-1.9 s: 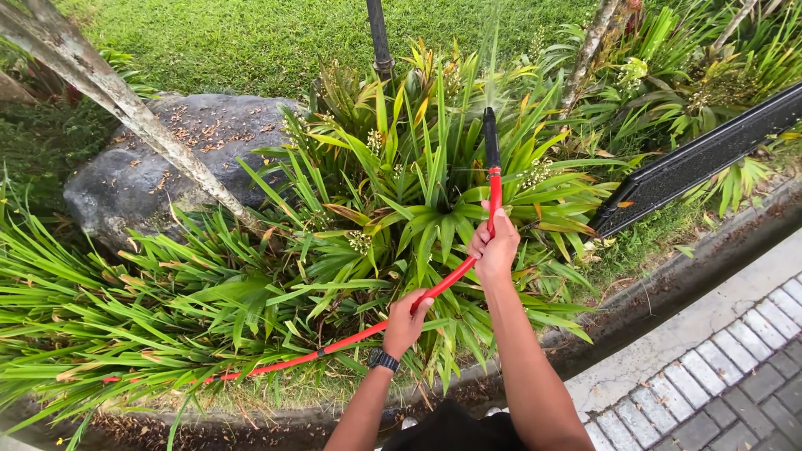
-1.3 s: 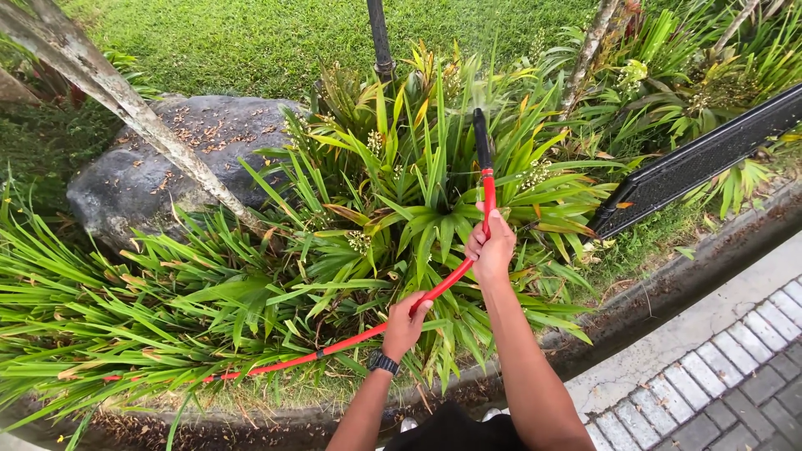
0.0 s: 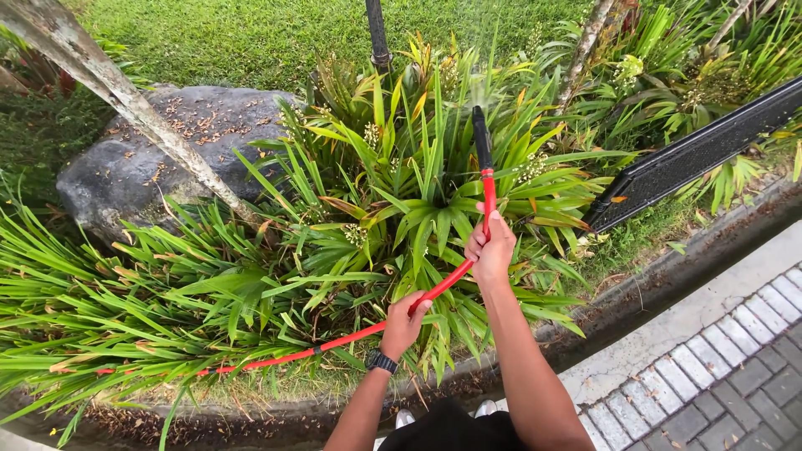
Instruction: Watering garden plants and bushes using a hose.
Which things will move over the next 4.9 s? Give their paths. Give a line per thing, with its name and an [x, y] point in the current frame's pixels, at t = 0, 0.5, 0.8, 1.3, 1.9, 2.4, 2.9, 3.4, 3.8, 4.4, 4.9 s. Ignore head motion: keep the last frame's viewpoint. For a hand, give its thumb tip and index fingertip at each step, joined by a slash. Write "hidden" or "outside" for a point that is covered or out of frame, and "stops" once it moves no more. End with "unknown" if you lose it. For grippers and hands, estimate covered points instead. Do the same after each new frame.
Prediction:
red garden hose with black nozzle: [447, 281] [448, 279] [449, 278] [453, 281] [452, 282] [448, 301] [426, 315] [394, 344] [351, 381] [315, 389] [392, 344]
left hand: [430, 301]/[427, 294] [429, 299]/[426, 291] [430, 299]/[427, 293] [433, 301]/[429, 293] [434, 302]/[430, 297] [431, 322]/[430, 320] [414, 344]/[416, 342] [392, 375]/[396, 377] [356, 413]/[361, 411] [306, 422]/[310, 418] [376, 370]/[376, 365]
right hand: [496, 213]/[478, 206] [497, 212]/[478, 205] [498, 211]/[480, 204] [501, 214]/[484, 208] [502, 215]/[484, 207] [473, 226]/[458, 231] [430, 244]/[419, 251] [366, 279]/[361, 289] [314, 325]/[312, 336] [315, 312]/[307, 319] [433, 268]/[420, 264]

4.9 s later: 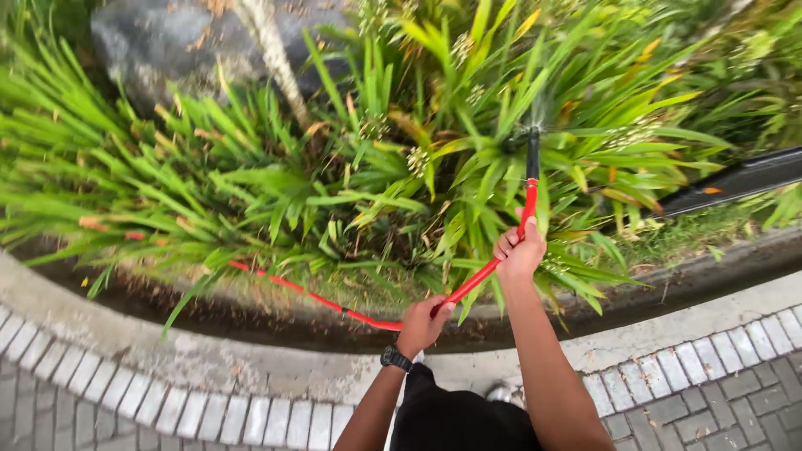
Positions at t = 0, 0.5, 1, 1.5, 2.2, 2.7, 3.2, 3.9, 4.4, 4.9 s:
red garden hose with black nozzle: [471, 283] [607, 327] [623, 348] [618, 328] [592, 292] [577, 280] [565, 275] [559, 271] [589, 264] [605, 257]
left hand: [452, 304]/[448, 299] [586, 349]/[573, 348] [598, 367]/[586, 362] [593, 344]/[580, 341] [566, 308]/[552, 307] [549, 297]/[538, 295] [538, 293]/[530, 293] [535, 289]/[526, 287] [561, 282]/[548, 285] [578, 273]/[565, 273]
right hand: [535, 218]/[519, 211] [686, 255]/[661, 243] [706, 281]/[676, 266] [709, 261]/[678, 248] [683, 223]/[656, 213] [667, 218]/[644, 207] [651, 211]/[624, 199] [644, 205]/[618, 195] [680, 197]/[653, 188] [694, 189]/[666, 180]

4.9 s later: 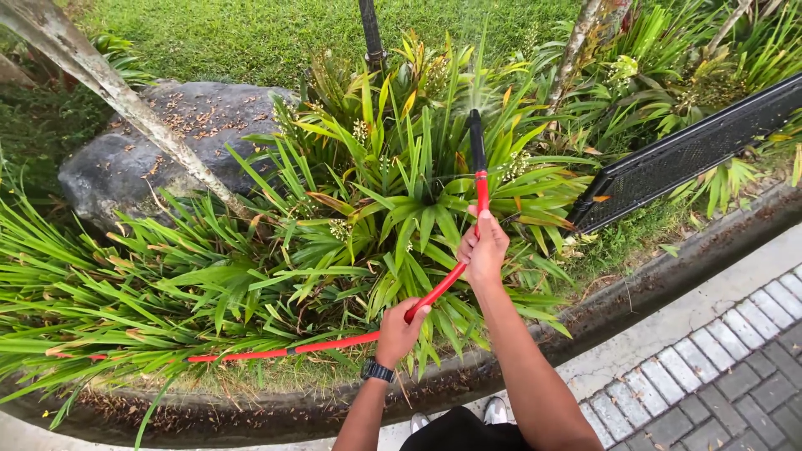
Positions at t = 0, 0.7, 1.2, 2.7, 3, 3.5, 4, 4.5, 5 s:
red garden hose with black nozzle: [444, 286] [437, 282] [437, 282] [439, 291] [440, 294] [439, 293] [436, 249] [443, 118] [456, 152]
left hand: [429, 306]/[425, 308] [424, 302]/[420, 304] [422, 302]/[419, 307] [425, 310]/[419, 318] [421, 315]/[411, 323] [408, 319]/[400, 325] [408, 285]/[394, 304] [415, 151]/[401, 177] [432, 184]/[420, 206]
right hand: [487, 213]/[469, 210] [479, 208]/[463, 205] [481, 210]/[464, 208] [483, 219]/[465, 216] [481, 225]/[464, 221] [490, 220]/[473, 215] [499, 148]/[480, 150] [512, 8]/[494, 20] [504, 57]/[489, 67]

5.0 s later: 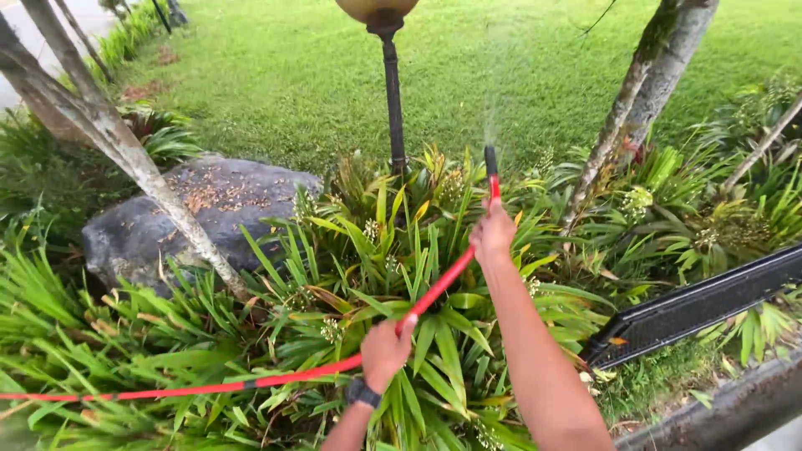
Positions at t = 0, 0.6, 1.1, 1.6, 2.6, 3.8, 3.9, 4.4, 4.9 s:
red garden hose with black nozzle: [442, 284] [426, 418] outside outside outside outside outside outside outside
left hand: [413, 317]/[399, 336] outside outside outside outside outside outside outside outside
right hand: [499, 199]/[483, 204] [432, 326]/[422, 333] [444, 378]/[435, 385] outside outside outside outside outside outside

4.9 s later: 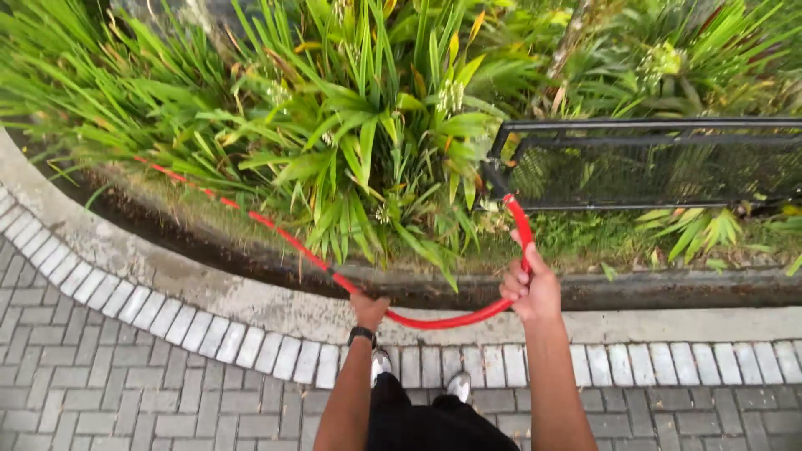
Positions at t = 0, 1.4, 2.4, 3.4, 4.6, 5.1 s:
red garden hose with black nozzle: [445, 323] [452, 369] outside outside outside outside
left hand: [387, 291]/[376, 288] [273, 338]/[292, 339] outside outside outside outside
right hand: [534, 244]/[514, 233] [515, 212]/[499, 212] [715, 359]/[694, 357] outside outside outside

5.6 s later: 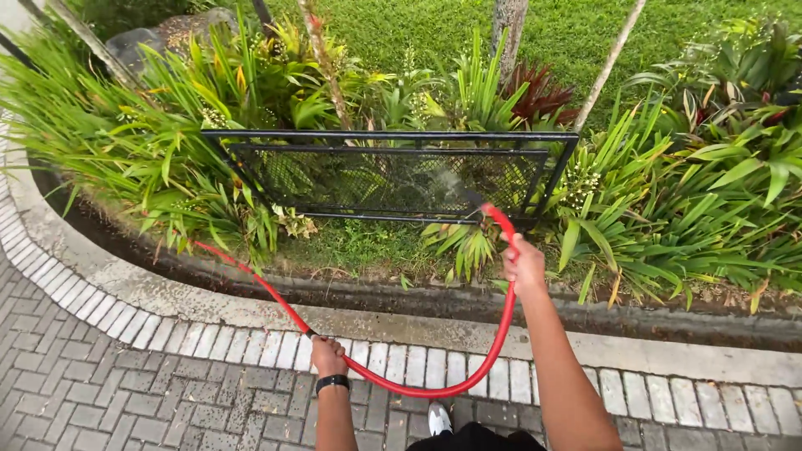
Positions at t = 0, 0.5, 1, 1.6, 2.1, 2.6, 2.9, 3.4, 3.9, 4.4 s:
red garden hose with black nozzle: [432, 393] [465, 319] [475, 283] [459, 276] [432, 276] [432, 281] [444, 276] [446, 266] [440, 289] [440, 284]
left hand: [313, 333]/[323, 339] [356, 311]/[358, 312] [403, 292]/[403, 293] [382, 299]/[383, 298] [359, 304]/[358, 304] [362, 301]/[362, 301] [377, 298]/[376, 296] [423, 236]/[420, 235] [456, 203]/[457, 186] [455, 218]/[461, 199]
right hand: [519, 234]/[503, 236] [559, 196]/[542, 194] [535, 198]/[523, 200] [501, 178]/[482, 184] [472, 179]/[455, 180] [483, 188]/[466, 189] [502, 188]/[485, 189] [494, 201]/[478, 205] [476, 230]/[463, 237] [484, 227]/[469, 236]

